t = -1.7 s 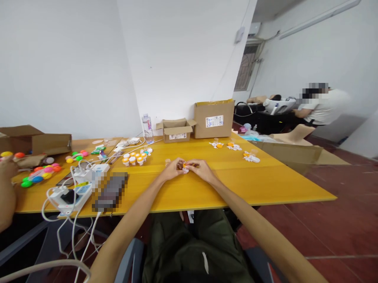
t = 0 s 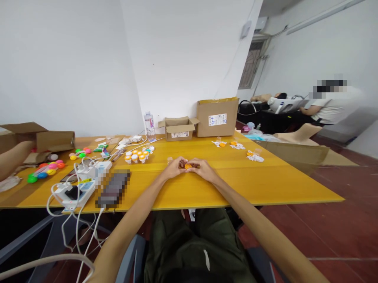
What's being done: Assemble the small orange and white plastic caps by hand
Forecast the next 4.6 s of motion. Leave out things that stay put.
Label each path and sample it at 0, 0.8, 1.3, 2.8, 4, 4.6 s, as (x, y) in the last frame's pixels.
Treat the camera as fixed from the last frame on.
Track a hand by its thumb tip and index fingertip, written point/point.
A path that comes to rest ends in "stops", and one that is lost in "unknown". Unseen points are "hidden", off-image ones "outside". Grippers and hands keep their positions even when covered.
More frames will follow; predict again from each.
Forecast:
right hand: (184, 170)/(184, 169) (184, 170)/(184, 168) (185, 169)/(185, 168) (186, 167)/(184, 168) (190, 163)/(187, 166) (188, 159)/(187, 163)

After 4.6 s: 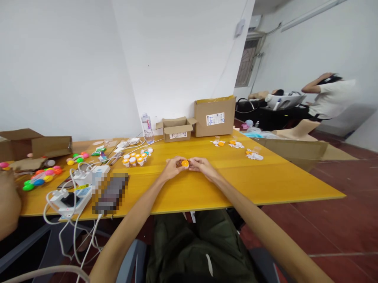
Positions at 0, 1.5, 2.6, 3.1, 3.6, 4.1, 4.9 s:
small white plastic insert: hidden hidden (174, 159) (174, 156) (177, 156) (180, 157) (182, 159)
left hand: (187, 168)/(188, 163) (185, 171)/(185, 163) (173, 160)/(178, 159) (174, 157)/(176, 156) (179, 156)/(178, 155) (183, 160)/(181, 156) (183, 160)/(184, 159)

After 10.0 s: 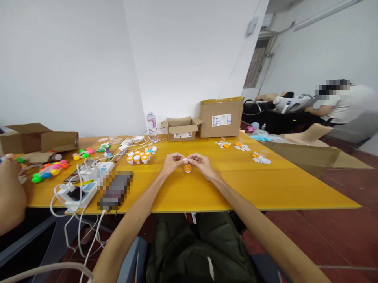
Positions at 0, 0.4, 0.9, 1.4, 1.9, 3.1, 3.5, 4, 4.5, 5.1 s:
small white plastic insert: (185, 160) (186, 161) (186, 158) (179, 153) (175, 151) (179, 154) (182, 156) (184, 157) stops
small white plastic ring: hidden hidden hidden (181, 161) (181, 161) (188, 154) (186, 157) stops
left hand: (189, 162)/(185, 161) (189, 162)/(185, 161) (185, 156)/(185, 158) (180, 152)/(178, 153) (178, 151)/(175, 149) (182, 153)/(181, 152) (186, 157)/(185, 155) (188, 158)/(186, 157) (189, 163)/(187, 158) (189, 163)/(187, 158)
right hand: (187, 161)/(187, 159) (187, 160)/(186, 160) (187, 159)/(187, 159) (181, 170)/(183, 165) (186, 166)/(186, 162) (187, 153)/(183, 153) (186, 157)/(182, 158) stops

